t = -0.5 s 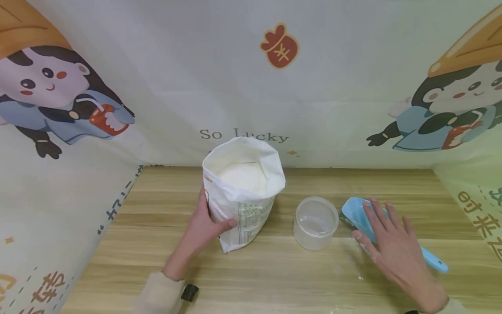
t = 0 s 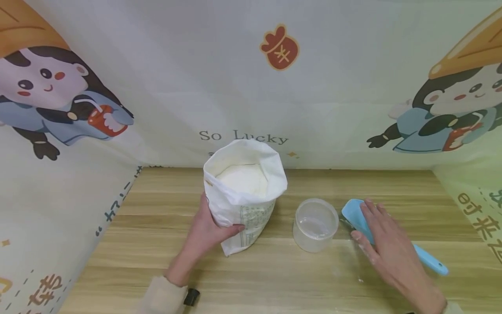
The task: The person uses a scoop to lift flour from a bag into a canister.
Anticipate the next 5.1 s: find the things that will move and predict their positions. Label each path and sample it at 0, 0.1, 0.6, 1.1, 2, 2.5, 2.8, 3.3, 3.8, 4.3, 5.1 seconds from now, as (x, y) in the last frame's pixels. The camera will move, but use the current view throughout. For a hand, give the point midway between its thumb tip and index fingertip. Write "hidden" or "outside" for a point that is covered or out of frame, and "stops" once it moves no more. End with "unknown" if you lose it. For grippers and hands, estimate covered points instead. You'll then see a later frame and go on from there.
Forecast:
light blue plastic scoop: (369, 221) (369, 221) (369, 221) (369, 221) (369, 221) (376, 224) (376, 225) (377, 221) (376, 202) (353, 186) (281, 171)
right hand: (343, 213) (341, 212) (344, 211) (371, 209) (382, 233) (380, 239) (382, 234) (384, 232) (384, 213) (365, 196) (305, 172)

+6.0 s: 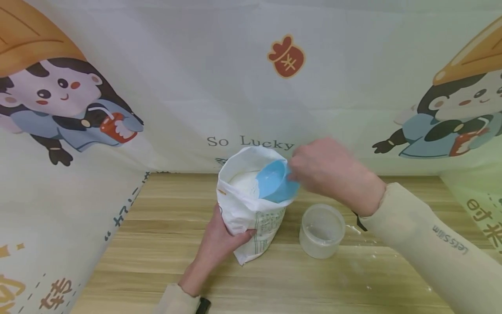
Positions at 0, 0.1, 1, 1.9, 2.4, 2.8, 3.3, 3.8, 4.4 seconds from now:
light blue plastic scoop: (278, 181) (277, 181) (266, 183) (273, 178) (275, 177) (276, 177) (278, 177) (285, 173) (304, 173)
right hand: (289, 178) (287, 178) (274, 184) (286, 177) (290, 182) (291, 184) (294, 183) (302, 181) (320, 182)

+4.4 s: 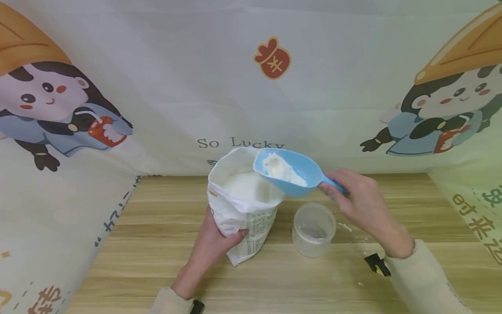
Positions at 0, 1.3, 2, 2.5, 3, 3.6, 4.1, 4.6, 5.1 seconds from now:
light blue plastic scoop: (293, 173) (335, 188) (352, 203) (353, 213) (350, 215) (347, 215) (344, 215) stops
right hand: (309, 181) (347, 195) (363, 206) (362, 213) (362, 213) (356, 210) (354, 207) (355, 207) (350, 207)

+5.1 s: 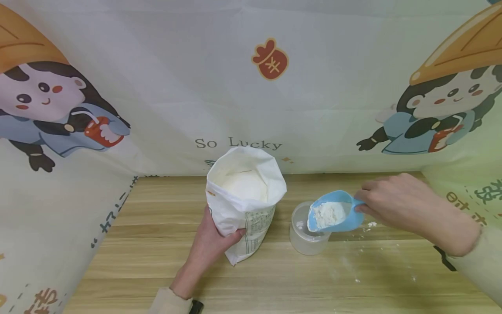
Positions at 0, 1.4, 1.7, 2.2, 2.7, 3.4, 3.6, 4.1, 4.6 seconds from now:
right hand: (347, 205) (339, 204) (340, 202) (342, 198) (343, 198) (345, 201) (344, 206) (347, 208) (358, 209)

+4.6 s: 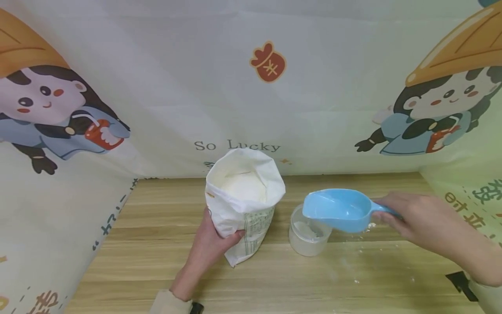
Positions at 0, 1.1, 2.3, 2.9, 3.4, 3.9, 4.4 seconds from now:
light blue plastic scoop: (344, 209) (321, 183) (286, 180) (281, 181) (279, 183) (275, 184) (270, 184)
right hand: (356, 210) (339, 186) (308, 180) (295, 178) (296, 177) (292, 176) (288, 176)

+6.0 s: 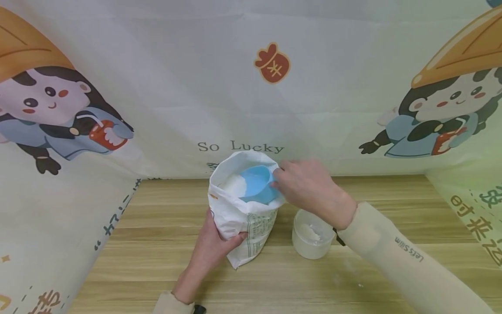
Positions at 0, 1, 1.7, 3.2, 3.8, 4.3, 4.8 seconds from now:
light blue plastic scoop: (260, 184) (256, 185) (257, 184) (275, 180) (285, 181) (300, 185) (319, 187)
right hand: (270, 183) (269, 187) (272, 189) (291, 186) (302, 189) (315, 193) (333, 196)

